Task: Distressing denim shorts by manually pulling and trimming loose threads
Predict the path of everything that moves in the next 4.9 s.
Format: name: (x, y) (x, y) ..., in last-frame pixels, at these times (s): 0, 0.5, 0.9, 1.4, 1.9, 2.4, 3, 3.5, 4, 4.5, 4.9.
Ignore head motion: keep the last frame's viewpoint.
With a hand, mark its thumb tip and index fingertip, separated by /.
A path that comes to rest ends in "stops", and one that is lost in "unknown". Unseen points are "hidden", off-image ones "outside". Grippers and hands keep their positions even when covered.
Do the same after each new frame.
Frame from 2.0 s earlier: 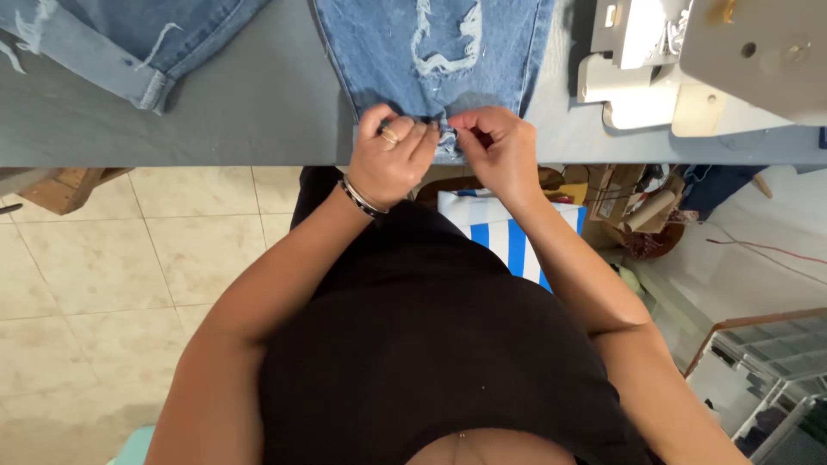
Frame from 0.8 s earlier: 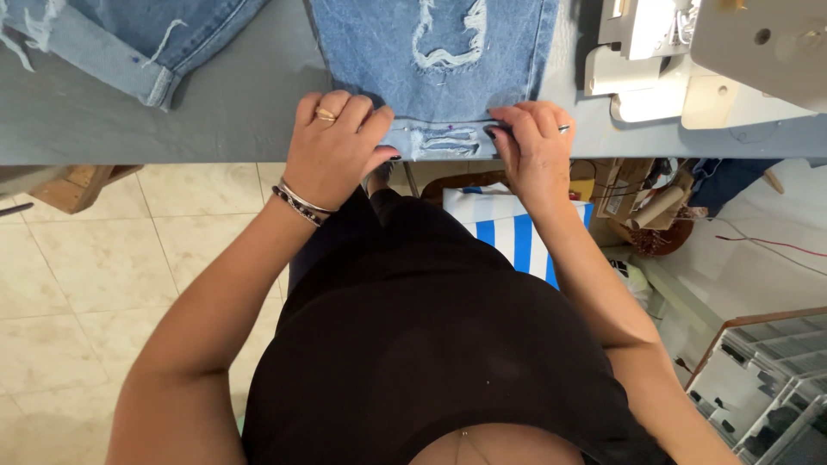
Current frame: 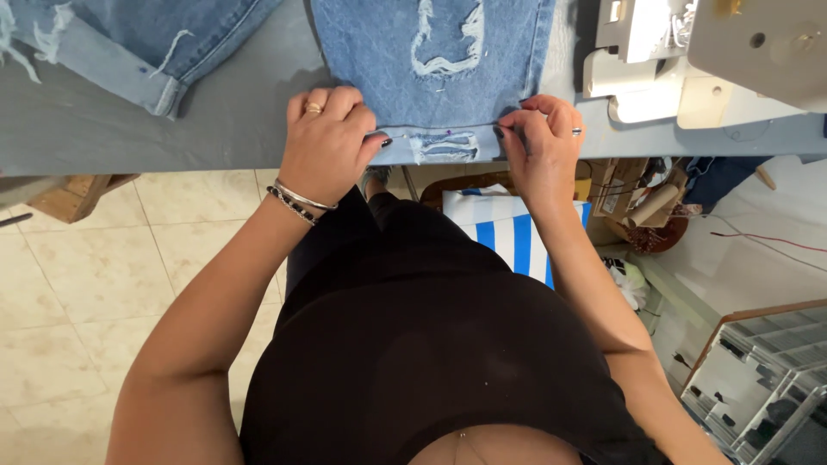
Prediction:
left hand: (382, 139)/(360, 132) (382, 155)/(378, 127) (381, 159)/(374, 138) (371, 138)/(365, 138) (366, 141)/(357, 145) (366, 128)/(344, 124) (365, 134)/(372, 134) (371, 132)/(376, 134) (363, 161)/(363, 169) (389, 144)/(387, 123) (396, 143)/(388, 134)
right hand: (508, 125)/(506, 121) (403, 144)/(407, 135) (448, 133)/(448, 129) (394, 138)/(397, 130) (395, 133)/(399, 133) (398, 126)/(411, 125) (403, 129)/(413, 126) (405, 130)/(410, 123) (410, 127)/(409, 122) (458, 130)/(454, 121) (428, 125)/(423, 122)

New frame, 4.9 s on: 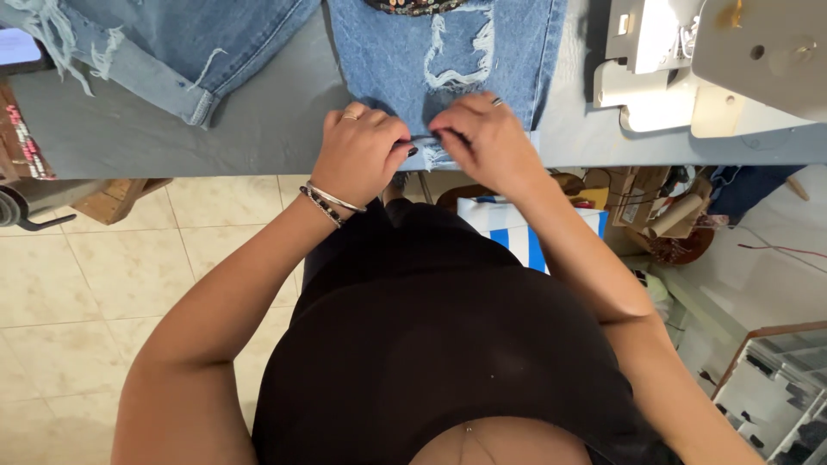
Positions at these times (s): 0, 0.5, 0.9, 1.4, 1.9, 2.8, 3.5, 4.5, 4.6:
right hand: (438, 134)/(433, 132) (466, 146)/(469, 140) (463, 143)/(469, 139) (462, 135)/(462, 131) (476, 149)/(487, 147) (490, 138)/(506, 138) (447, 145)/(440, 134) (440, 136)/(430, 129) (438, 140)/(429, 139)

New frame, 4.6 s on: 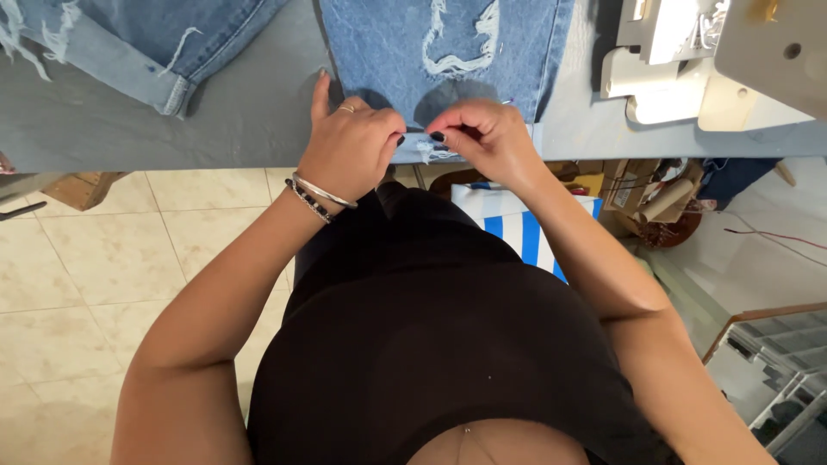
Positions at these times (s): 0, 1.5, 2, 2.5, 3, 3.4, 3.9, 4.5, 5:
left hand: (392, 133)/(392, 143) (384, 136)/(390, 141) (393, 154)/(388, 135) (396, 134)/(399, 135) (387, 137)/(394, 136) (388, 133)/(392, 137) (408, 139)/(409, 141) (382, 168)/(400, 147) (418, 189)/(442, 161)
right hand: (439, 132)/(429, 130) (430, 138)/(424, 140) (432, 144)/(430, 137) (432, 144)/(429, 135) (428, 141)/(424, 136) (431, 136)/(426, 131) (427, 132)/(425, 124) (480, 180)/(489, 128) (467, 194)/(486, 141)

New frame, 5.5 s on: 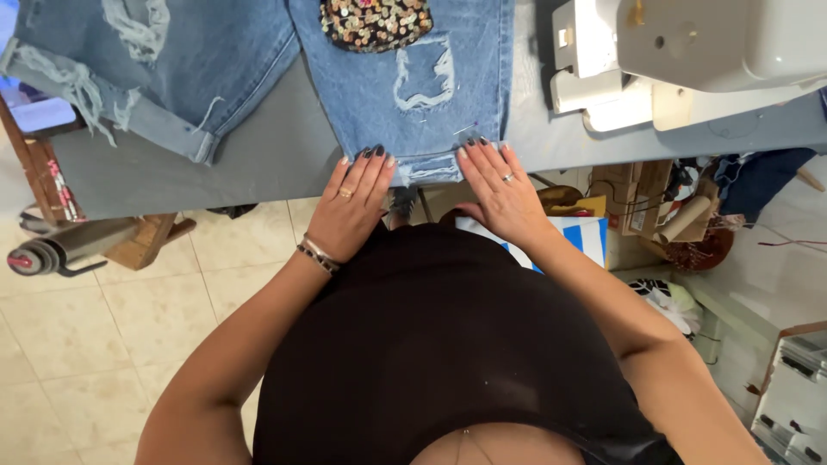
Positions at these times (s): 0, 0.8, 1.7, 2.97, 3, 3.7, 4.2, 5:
ripped blue denim shorts: (403, 88) (407, 90) (397, 62) (371, 63) (369, 64) (406, 93) stops
left hand: (387, 197)/(393, 163) (459, 216)/(481, 165) (509, 142)/(528, 123) (500, 126)/(508, 121) (499, 131)/(506, 128) (457, 210)/(489, 161) (385, 212)/(382, 167) (389, 205)/(379, 156)
right hand: (449, 205)/(458, 155) (495, 189)/(513, 148) (501, 172)/(512, 148) (505, 171)/(504, 167) (506, 170)/(508, 167) (505, 132)/(523, 117) (451, 200)/(467, 143) (432, 202)/(443, 143)

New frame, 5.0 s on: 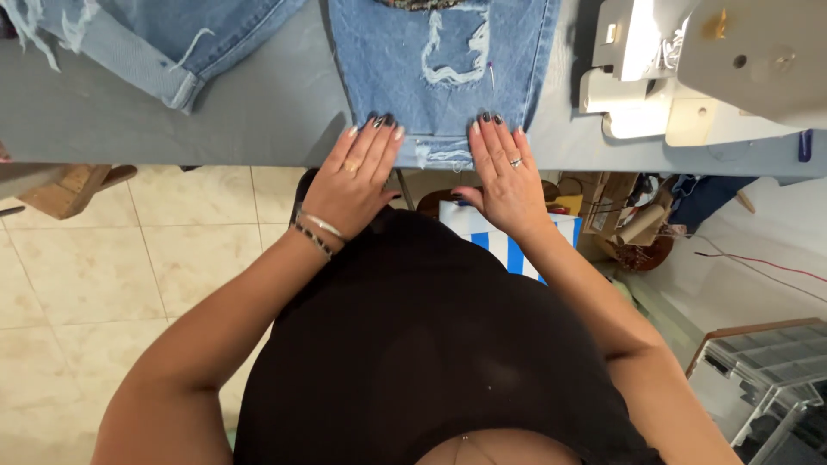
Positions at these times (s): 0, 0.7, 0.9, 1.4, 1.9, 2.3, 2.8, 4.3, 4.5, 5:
left hand: (398, 187)/(402, 133) (394, 178)/(375, 125) (400, 172)/(394, 124) (409, 191)/(421, 133) (443, 200)/(448, 145) (438, 195)/(441, 141) (398, 136)/(398, 140) (443, 132)/(430, 131) (453, 144)/(450, 140) (437, 149)/(441, 139)
right hand: (446, 190)/(470, 129) (474, 178)/(495, 117) (471, 181)/(494, 111) (443, 183)/(476, 115) (435, 207)/(448, 139) (440, 202)/(454, 135) (429, 145)/(427, 137) (480, 138)/(478, 132) stops

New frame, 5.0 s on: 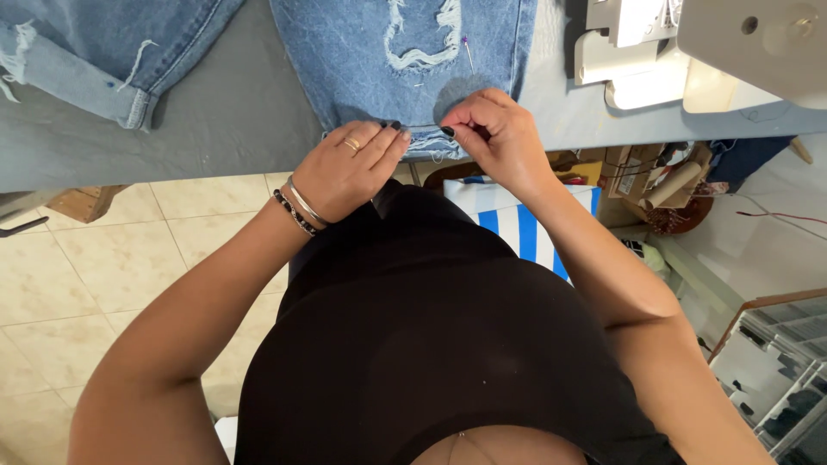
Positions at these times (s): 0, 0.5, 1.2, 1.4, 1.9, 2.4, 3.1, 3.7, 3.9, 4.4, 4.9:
ripped blue denim shorts: (408, 59) (408, 61) (408, 63) (408, 62) (408, 59) (408, 57) (404, 56) (394, 51) (402, 49) (393, 48) (391, 43)
left hand: (399, 149)/(403, 136) (423, 133)/(423, 123) (423, 140)/(424, 125) (427, 136)/(428, 126) (419, 127)/(418, 133) (412, 129)/(411, 135) (357, 167)/(367, 135) (378, 194)/(381, 163) (398, 201)/(399, 146) (325, 173)/(328, 147) (364, 128)/(346, 132)
right hand: (450, 127)/(448, 124) (448, 130)/(450, 125) (445, 130)/(444, 128) (441, 130)/(441, 128) (447, 125)/(448, 124) (441, 136)/(450, 102) (427, 183)/(443, 122) (449, 186)/(488, 127) (435, 191)/(458, 124) (480, 196)/(508, 144) (471, 125)/(480, 123)

